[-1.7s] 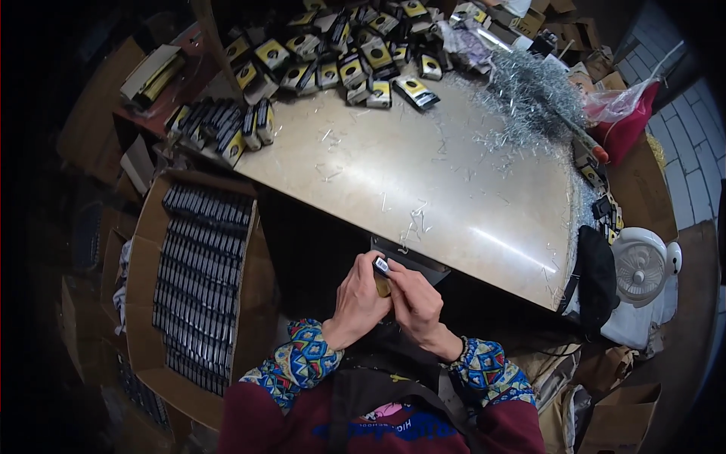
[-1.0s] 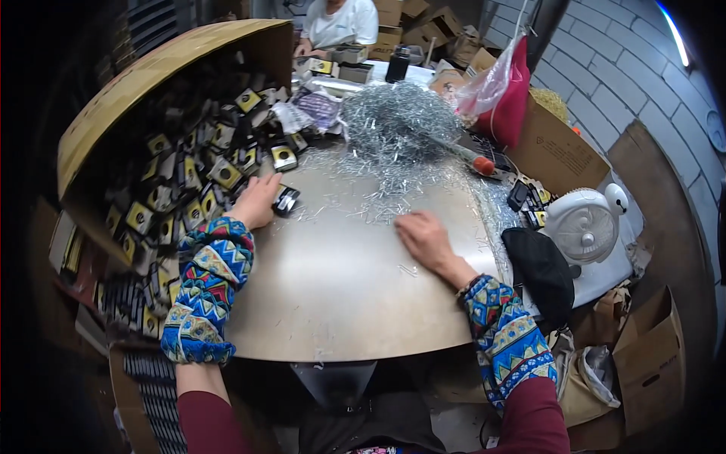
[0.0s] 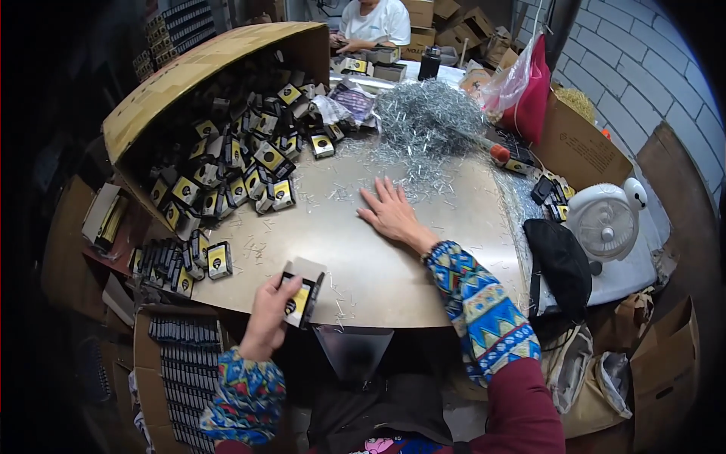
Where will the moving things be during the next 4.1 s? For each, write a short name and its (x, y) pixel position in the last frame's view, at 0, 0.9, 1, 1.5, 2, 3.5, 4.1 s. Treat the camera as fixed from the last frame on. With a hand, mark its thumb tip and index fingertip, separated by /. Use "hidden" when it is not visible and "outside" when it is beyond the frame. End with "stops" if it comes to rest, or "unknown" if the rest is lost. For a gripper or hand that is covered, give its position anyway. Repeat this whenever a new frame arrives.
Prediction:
small black and yellow box: (301, 295) (341, 390) (351, 392) (357, 397) (355, 388) (339, 358) (346, 352)
left hand: (295, 278)/(302, 277) (340, 381)/(341, 373) (351, 384)/(351, 375) (355, 386)/(355, 377) (372, 396)/(347, 373) (360, 366)/(322, 333) (359, 362)/(329, 334)
right hand: (359, 213)/(362, 190) (330, 266)/(323, 243) (338, 264)/(334, 240) (331, 329)/(320, 309) (368, 383)/(349, 371) (347, 363)/(345, 347) (344, 332)/(345, 326)

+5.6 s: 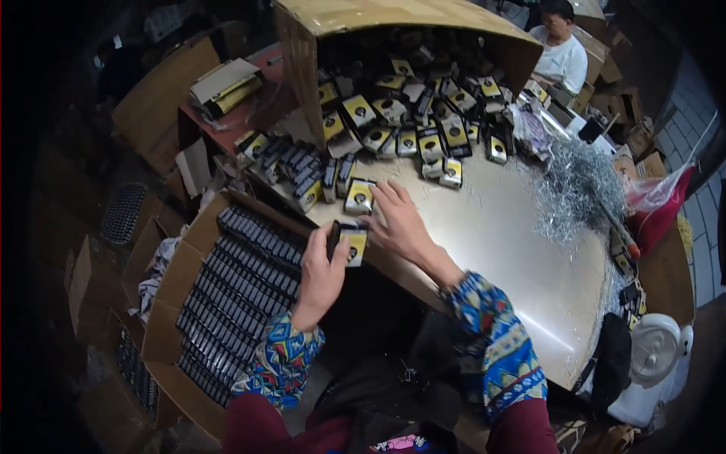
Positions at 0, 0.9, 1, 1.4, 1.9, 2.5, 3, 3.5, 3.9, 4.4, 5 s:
small black and yellow box: (349, 244) (356, 188) (356, 189) (359, 198) stops
small black and yellow box: (451, 173) (451, 173) (451, 173) (446, 169) (430, 189) (414, 296) (385, 371) (404, 383) (407, 373) (398, 377) (422, 366)
left hand: (348, 239)/(337, 224) (373, 214)/(355, 179) (388, 217)/(377, 184) (450, 185)/(438, 167) (418, 195)/(424, 170) (406, 265)/(420, 271) (386, 362)/(389, 352) (402, 370)/(401, 360) (411, 387)/(402, 361) (397, 386)/(394, 357) (423, 379)/(425, 335)
right hand: (369, 217)/(373, 185) (429, 177)/(427, 170) (453, 176)/(453, 169) (472, 179)/(481, 169) (448, 211)/(452, 190) (493, 293)/(500, 269) (496, 278)/(501, 261) (430, 329)/(447, 302) (439, 362)/(431, 348) (408, 391)/(400, 372) (437, 361)/(438, 350)

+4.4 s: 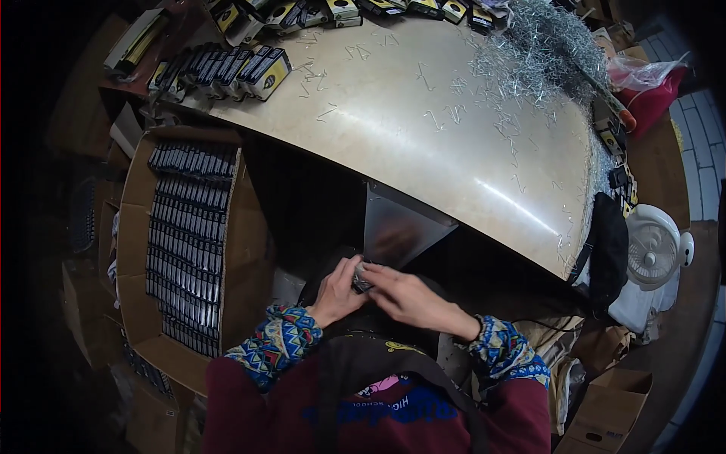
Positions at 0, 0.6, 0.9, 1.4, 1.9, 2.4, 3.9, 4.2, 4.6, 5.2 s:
small black and yellow box: (362, 278) (381, 260) (383, 245) (388, 234) (402, 222) (398, 209) (384, 216) (385, 218) (396, 219) hidden
left hand: (370, 287)/(358, 254) (392, 277)/(382, 221) (390, 258)/(381, 204) (402, 250)/(379, 188) (409, 243)/(391, 180) (410, 234)/(390, 179) (398, 228)/(376, 182) (393, 229)/(377, 198) (405, 225)/(389, 193) (337, 61)/(336, 32)
right hand: (377, 294)/(363, 271) (400, 252)/(400, 237) (393, 254)/(387, 239) (407, 229)/(405, 215) (427, 206)/(427, 195) (434, 197)/(435, 186) (397, 221)/(394, 206) (395, 220)/(397, 204) (413, 222)/(415, 210) (471, 73)/(482, 67)

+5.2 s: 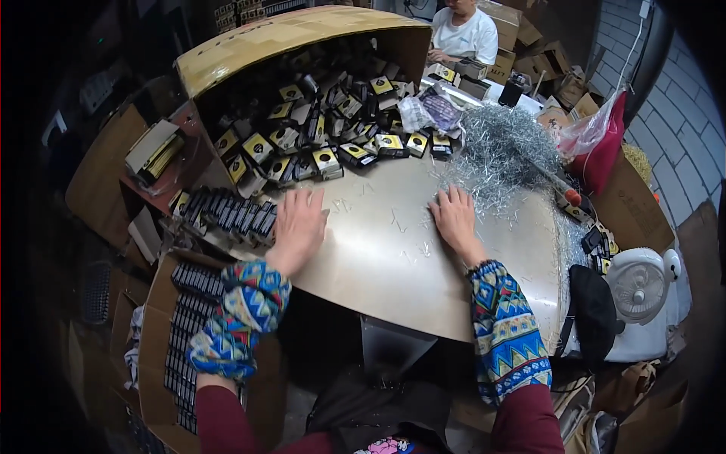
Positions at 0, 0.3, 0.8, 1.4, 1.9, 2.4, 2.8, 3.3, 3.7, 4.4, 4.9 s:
small black and yellow box: (327, 162) (338, 166) (355, 172) (321, 286) (361, 386) (372, 394) (369, 380) (356, 381) (368, 367) (386, 344) (383, 319)
left hand: (323, 214)/(319, 189) (332, 169)/(350, 153) (348, 186)/(353, 163) (321, 261)/(327, 255) (364, 376)/(366, 368) (371, 384)/(370, 374) (384, 392)/(365, 370) (371, 390)/(353, 366) (382, 374)/(365, 334) (306, 246)/(287, 233) (392, 344)/(373, 293)
right hand: (434, 201)/(442, 192) (433, 210)/(438, 204) (426, 260)/(426, 234) (437, 287)/(432, 269) (414, 272)/(420, 248) (392, 346)/(386, 324) (387, 390)/(375, 376) (384, 377)/(378, 367) (383, 368)/(379, 359) (421, 323)/(418, 317) (415, 303)/(412, 298)

